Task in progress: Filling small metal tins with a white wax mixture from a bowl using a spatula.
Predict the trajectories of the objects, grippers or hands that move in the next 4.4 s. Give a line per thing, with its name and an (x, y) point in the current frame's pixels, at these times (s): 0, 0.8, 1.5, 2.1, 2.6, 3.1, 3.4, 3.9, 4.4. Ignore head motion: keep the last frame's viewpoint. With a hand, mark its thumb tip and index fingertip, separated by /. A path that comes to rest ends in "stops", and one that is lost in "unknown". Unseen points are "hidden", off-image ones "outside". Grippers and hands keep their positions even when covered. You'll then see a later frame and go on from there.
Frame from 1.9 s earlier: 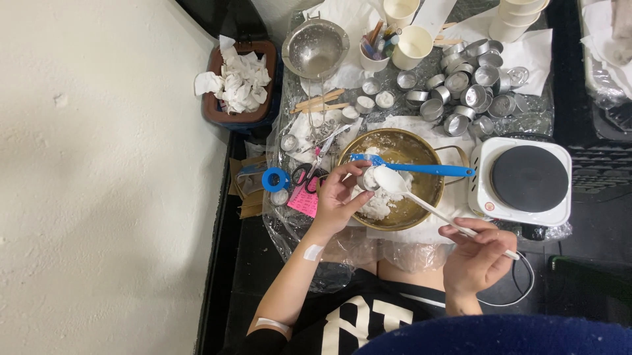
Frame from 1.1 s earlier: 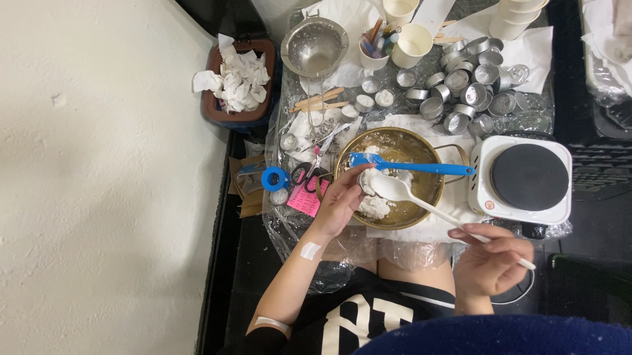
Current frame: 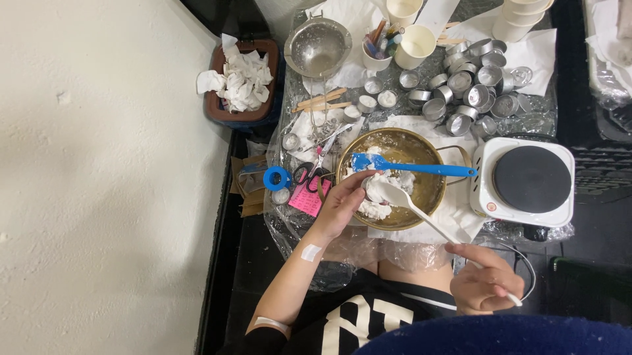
white long-handled spoon: (440, 234) (450, 214) (459, 218) (462, 215) (461, 220) (454, 207) (445, 206) (422, 200) (442, 205)
small metal tin: (373, 186) (377, 192) (379, 191) (380, 190) (380, 188) (380, 190) (378, 185) (369, 178) (367, 118)
left hand: (364, 190)/(377, 173) (369, 194)/(384, 176) (368, 194)/(381, 175) (368, 193)/(379, 173) (371, 197)/(379, 171) (372, 202)/(377, 174) (370, 198)/(366, 180) (372, 192)/(357, 159) (373, 130)/(365, 93)
right hand: (498, 286)/(487, 264) (530, 233)/(499, 229) (543, 239)/(506, 237) (544, 239)/(509, 236) (541, 248)/(507, 244) (517, 224)/(494, 220) (499, 220)/(477, 218) (444, 198)/(438, 196) (465, 210)/(466, 201)

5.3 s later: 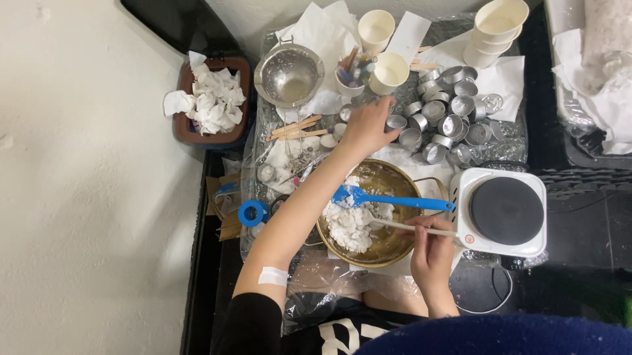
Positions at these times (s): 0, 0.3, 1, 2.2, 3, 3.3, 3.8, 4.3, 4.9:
white long-handled spoon: (407, 227) (406, 231) (418, 270) (384, 321) (426, 304) (419, 299) (410, 298) (379, 274) (377, 301)
small metal tin: (396, 123) (389, 122) (326, 230) (365, 232) (358, 232) (356, 235) (355, 233) (351, 228) (338, 230)
left hand: (399, 132)/(391, 104) (393, 134)/(387, 100) (339, 233)/(317, 195) (371, 240)/(351, 204) (366, 238)/(347, 205) (365, 240)/(341, 198) (360, 236)/(340, 196) (357, 235)/(334, 199) (348, 232)/(317, 185)
right hand: (419, 228)/(423, 222) (419, 229)/(421, 224) (459, 239)/(465, 234) (426, 287)/(432, 283) (485, 282)/(493, 275) (469, 260)/(477, 257) (449, 249)/(464, 242) (408, 240)/(415, 234) (386, 210)/(385, 196)

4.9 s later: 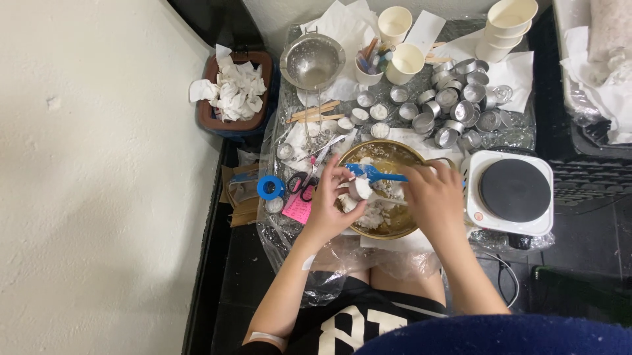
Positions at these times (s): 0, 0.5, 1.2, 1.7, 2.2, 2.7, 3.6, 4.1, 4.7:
blue silicone spatula: (398, 177) (425, 175) (398, 202) (428, 204) (428, 196) (414, 207) (427, 199) (425, 205) (421, 211)
small metal tin: (359, 189) (351, 181) (365, 178) (370, 183) (371, 185) (366, 180) stops
left hand: (365, 203)/(338, 154) (356, 199)/(328, 156) (364, 190)/(346, 160) (360, 188)/(355, 166) (364, 196)/(356, 164) stops
right hand: (402, 183)/(403, 168) (437, 189)/(433, 174) (409, 218)/(406, 203) (438, 222)/(434, 205) (441, 208)/(436, 197) (436, 219)/(424, 206) (445, 210)/(438, 195) (440, 216)/(432, 199) (438, 224)/(429, 207)

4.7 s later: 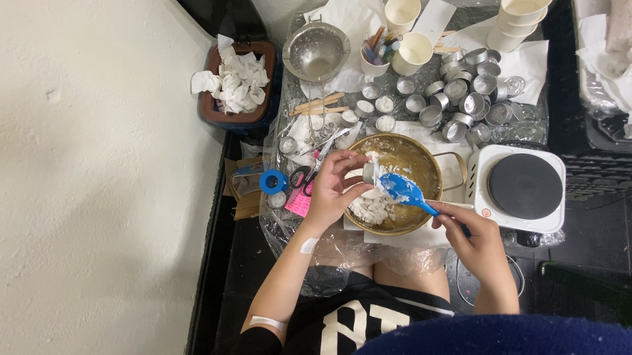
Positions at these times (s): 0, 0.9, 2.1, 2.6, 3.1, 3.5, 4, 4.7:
blue silicone spatula: (424, 205) (429, 195) (429, 205) (423, 205) (418, 208) (443, 195) (417, 190) (408, 185)
small metal tin: (371, 174) (361, 173) (373, 177) (375, 181) (376, 185) (367, 179) (368, 184) (379, 189)
left hand: (367, 187)/(353, 154) (352, 182)/(345, 149) (370, 193)/(361, 153) (374, 198)/(366, 162) (374, 200)/(374, 171) (359, 186)/(363, 167) (350, 181)/(368, 173) (364, 190)/(378, 174)
right hand: (441, 219)/(432, 202) (443, 211)/(438, 198) (443, 217)/(439, 201) (434, 217)/(427, 202) (431, 219)/(423, 206) (450, 210)/(443, 197) (404, 192)/(405, 170) (385, 207)/(408, 172)

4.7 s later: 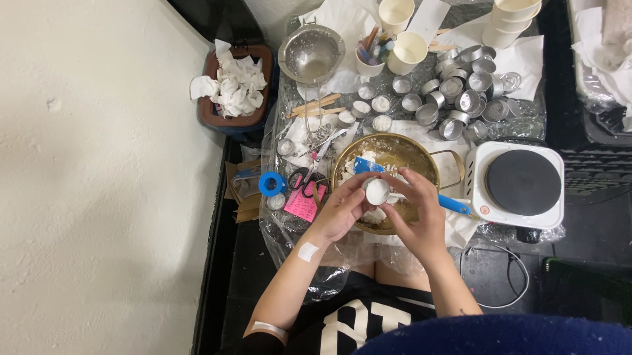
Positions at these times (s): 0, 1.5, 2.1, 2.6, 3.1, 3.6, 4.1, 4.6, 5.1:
small metal tin: (376, 190) (380, 191) (372, 185) (394, 198) (393, 190) (394, 193) (392, 193) (386, 196) (385, 194)
left hand: (361, 191)/(375, 175) (376, 204)/(375, 178) (361, 191)/(369, 175) (377, 207)/(377, 176) (368, 208)/(372, 186) (373, 204)/(372, 189) (383, 211)/(382, 189) (381, 199)/(377, 195) (387, 193)/(383, 174)
right hand: (382, 207)/(404, 173) (432, 201)/(430, 172) (403, 223)/(398, 199) (381, 212)/(393, 181) (387, 204)/(401, 178) (386, 208)/(401, 179) (388, 208)/(399, 179) (379, 211)/(392, 181) (382, 210)/(392, 180)

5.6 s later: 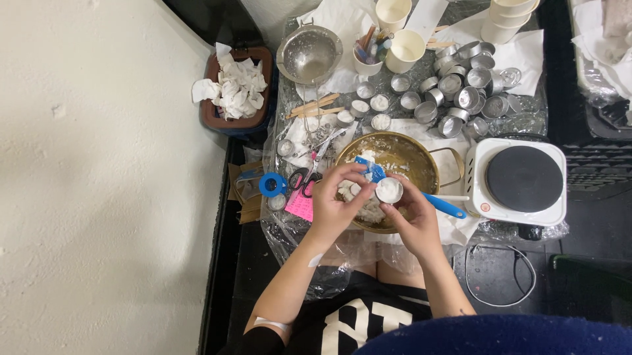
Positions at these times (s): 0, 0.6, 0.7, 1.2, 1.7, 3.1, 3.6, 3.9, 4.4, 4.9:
blue silicone spatula: (425, 196) (425, 196) (425, 196) (425, 196) (425, 196) (401, 168) (415, 150) (416, 162) (387, 171) (393, 190)
small metal tin: (389, 190) (386, 192) (385, 191) (386, 191) (389, 191) (400, 114) (399, 116) stops
small metal tin: (426, 112) (426, 112) (426, 112) (426, 112) (426, 112) (426, 112) (428, 104) (421, 99) (347, 127) (335, 173)
left hand: (373, 185)/(363, 167) (378, 189)/(383, 173) (380, 190)/(383, 173) (369, 187)/(369, 168) (379, 207)/(380, 186) (399, 126)/(404, 91) (425, 126)/(424, 88) (418, 119)/(423, 89) (358, 146)/(348, 118) (342, 190)/(334, 162)
right hand: (382, 207)/(391, 176) (379, 207)/(390, 175) (379, 207)/(391, 176) (380, 208)/(390, 176) (383, 207)/(393, 176) (400, 194)/(398, 176) (419, 186)/(417, 174) (427, 185)/(423, 176) (392, 185)/(388, 177) (411, 198)/(407, 184)

